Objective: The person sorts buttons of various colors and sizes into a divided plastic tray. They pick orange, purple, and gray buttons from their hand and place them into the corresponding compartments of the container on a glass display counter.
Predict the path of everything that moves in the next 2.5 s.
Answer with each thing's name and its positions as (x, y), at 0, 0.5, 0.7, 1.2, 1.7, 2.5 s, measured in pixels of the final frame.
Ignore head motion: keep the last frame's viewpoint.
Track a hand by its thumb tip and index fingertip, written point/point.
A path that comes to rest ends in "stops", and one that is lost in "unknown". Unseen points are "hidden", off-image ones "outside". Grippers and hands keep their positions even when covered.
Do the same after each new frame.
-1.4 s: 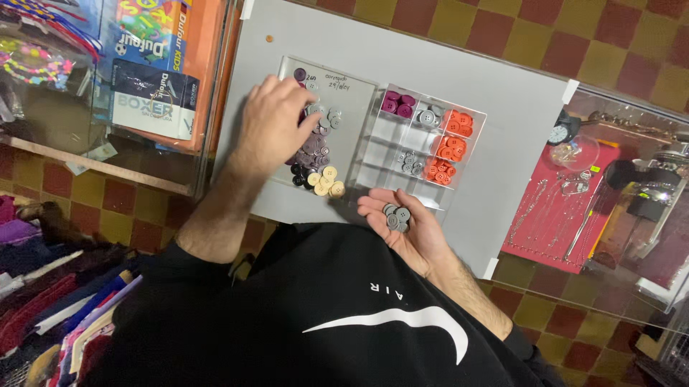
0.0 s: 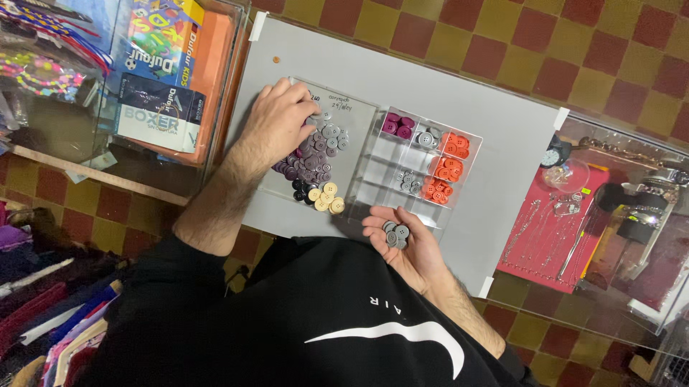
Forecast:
gray button: hidden (311, 119) (330, 160) hidden hidden hidden
gray button: hidden hidden hidden (325, 120) (330, 124) (384, 237)
left hand: (311, 128)/(314, 115) (321, 123)/(320, 111) (352, 153)/(347, 153) (334, 142)/(329, 110) (337, 136)/(335, 122) (382, 230)/(391, 218)
right hand: (401, 210)/(373, 210) (446, 199)/(372, 196) (443, 200)/(374, 192) (402, 211)/(359, 215) (403, 211)/(361, 213) (399, 210)/(372, 206)

